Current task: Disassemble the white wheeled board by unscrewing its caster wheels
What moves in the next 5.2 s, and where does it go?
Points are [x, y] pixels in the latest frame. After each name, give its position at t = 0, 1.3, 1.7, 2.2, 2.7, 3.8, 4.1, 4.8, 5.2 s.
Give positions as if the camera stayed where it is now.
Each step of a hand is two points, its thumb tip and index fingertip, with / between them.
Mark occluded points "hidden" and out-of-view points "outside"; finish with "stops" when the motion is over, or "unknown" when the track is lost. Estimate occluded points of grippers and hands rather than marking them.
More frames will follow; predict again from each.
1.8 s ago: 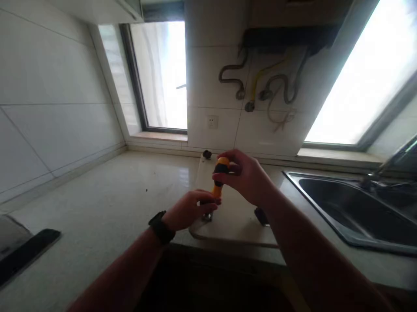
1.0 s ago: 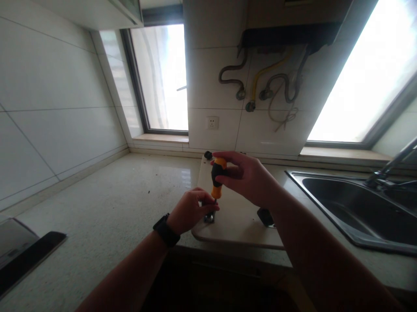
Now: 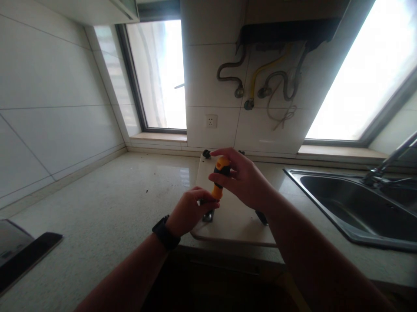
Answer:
left hand: [219, 204]/[216, 205] [220, 204]/[215, 205] [224, 207]/[209, 207] [218, 204]/[216, 204] [221, 206]/[207, 205] [220, 209]/[214, 202] [215, 207]/[219, 204] [222, 208]/[212, 201] [216, 202]/[218, 201]
right hand: [209, 177]/[212, 159] [217, 177]/[212, 158] [209, 181]/[210, 159] [212, 173]/[209, 162] [203, 185]/[207, 167] [213, 181]/[216, 157] [217, 179]/[213, 155] [210, 181]/[222, 160] [216, 177]/[224, 156]

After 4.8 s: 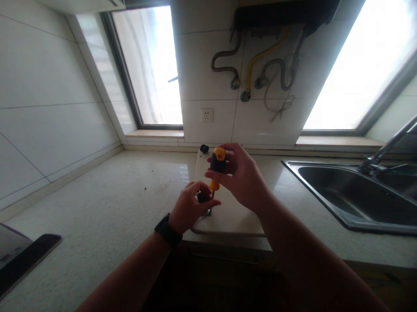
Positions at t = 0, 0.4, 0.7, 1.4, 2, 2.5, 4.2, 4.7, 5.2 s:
orange and black screwdriver: [215, 181] [217, 179] [236, 176] [262, 188] [263, 190] [275, 198] [269, 205] [272, 206] [278, 198]
small dark screw: hidden hidden [209, 209] [217, 202] [206, 201] [138, 192] hidden hidden hidden
left hand: [219, 202]/[210, 196] [213, 196]/[216, 195] [207, 189]/[210, 193] [220, 209]/[217, 208] [205, 199]/[205, 202] [139, 191]/[138, 192] [167, 185]/[170, 183] [195, 197]/[195, 183] [199, 201]/[198, 189]
right hand: [205, 175]/[217, 153] [211, 170]/[219, 149] [240, 161]/[252, 145] [283, 177]/[289, 178] [285, 180]/[293, 180] [298, 190]/[304, 190] [287, 193]/[296, 192] [290, 195]/[296, 194] [298, 186]/[309, 185]

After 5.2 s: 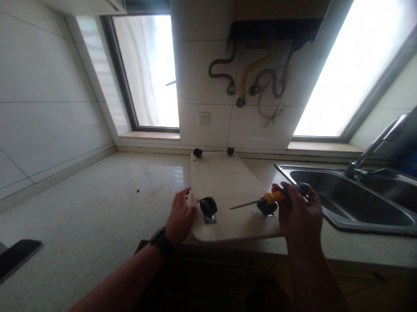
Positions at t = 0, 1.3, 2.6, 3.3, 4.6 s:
orange and black screwdriver: [272, 198] [202, 184] [204, 183] [203, 183] [205, 180]
left hand: [195, 201]/[194, 189] [199, 207]/[206, 205] [205, 207]/[205, 206] [204, 191]/[212, 184] [214, 198]/[213, 195]
right hand: [291, 185]/[300, 184] [191, 178]/[198, 152] [199, 167]/[200, 152] [204, 164]/[195, 149] [204, 167]/[196, 150]

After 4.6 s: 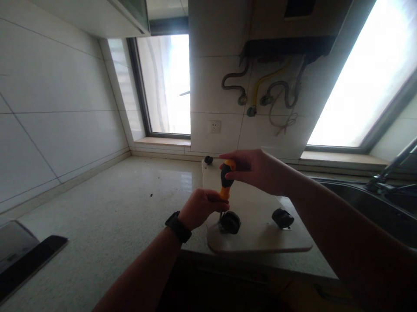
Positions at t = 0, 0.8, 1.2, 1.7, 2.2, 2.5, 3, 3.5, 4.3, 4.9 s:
left hand: [230, 208]/[229, 205] [232, 207]/[220, 206] [227, 206]/[231, 198] [227, 205]/[230, 201] [228, 204]/[221, 205] [228, 203]/[220, 204] [226, 202]/[230, 200] [230, 204]/[230, 206] [230, 206]/[225, 199] [227, 210]/[226, 208]
right hand: [225, 177]/[216, 161] [220, 177]/[211, 165] [222, 177]/[220, 162] [216, 175]/[223, 162] [227, 172]/[222, 159] [216, 176]/[226, 163] [226, 169]/[219, 164] [214, 180]/[229, 172] [217, 174]/[223, 162] [214, 181]/[216, 161]

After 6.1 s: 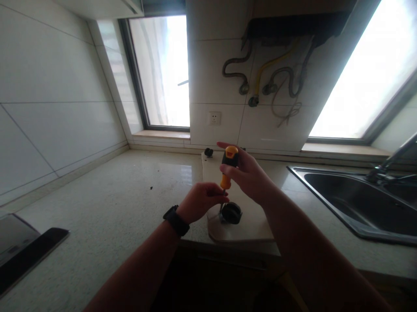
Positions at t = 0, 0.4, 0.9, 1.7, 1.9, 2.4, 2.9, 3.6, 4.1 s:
orange and black screwdriver: [226, 181] [222, 180] [227, 177] [263, 176] [277, 182] [296, 201] [307, 212] [306, 226] [309, 240]
small dark screw: hidden hidden [219, 211] [218, 190] [209, 190] [143, 186] [148, 188] stops
left hand: [231, 201]/[226, 200] [233, 200]/[217, 197] [227, 189]/[221, 190] [218, 191]/[219, 200] [208, 189]/[208, 196] [144, 186]/[141, 188] [149, 189]/[145, 189] [148, 192]/[145, 193] [151, 190]/[148, 190]
right hand: [220, 166]/[217, 146] [213, 173]/[222, 157] [220, 165]/[229, 152] [280, 165]/[284, 164] [297, 173]/[303, 172] [319, 189]/[325, 186] [324, 200]/[337, 196] [322, 212]/[331, 209] [321, 223]/[334, 219]

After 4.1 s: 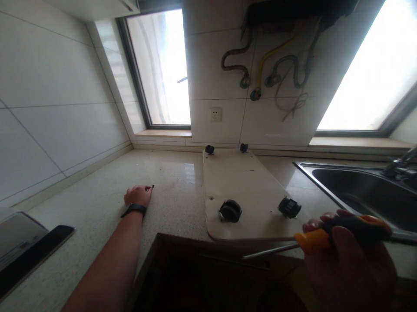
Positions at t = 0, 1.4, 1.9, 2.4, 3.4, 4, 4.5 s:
orange and black screwdriver: [313, 240] hidden [294, 204] [239, 178] [213, 174] [211, 175] [212, 178]
white board with caster wheels: [245, 191] [247, 193] [244, 193] [237, 196] [232, 199] stops
left hand: [152, 189]/[149, 189] [222, 209]/[228, 202] [227, 212]/[230, 203] [211, 207]/[217, 199] [214, 192]/[219, 189] [214, 188]/[220, 187] [216, 191]/[218, 193]

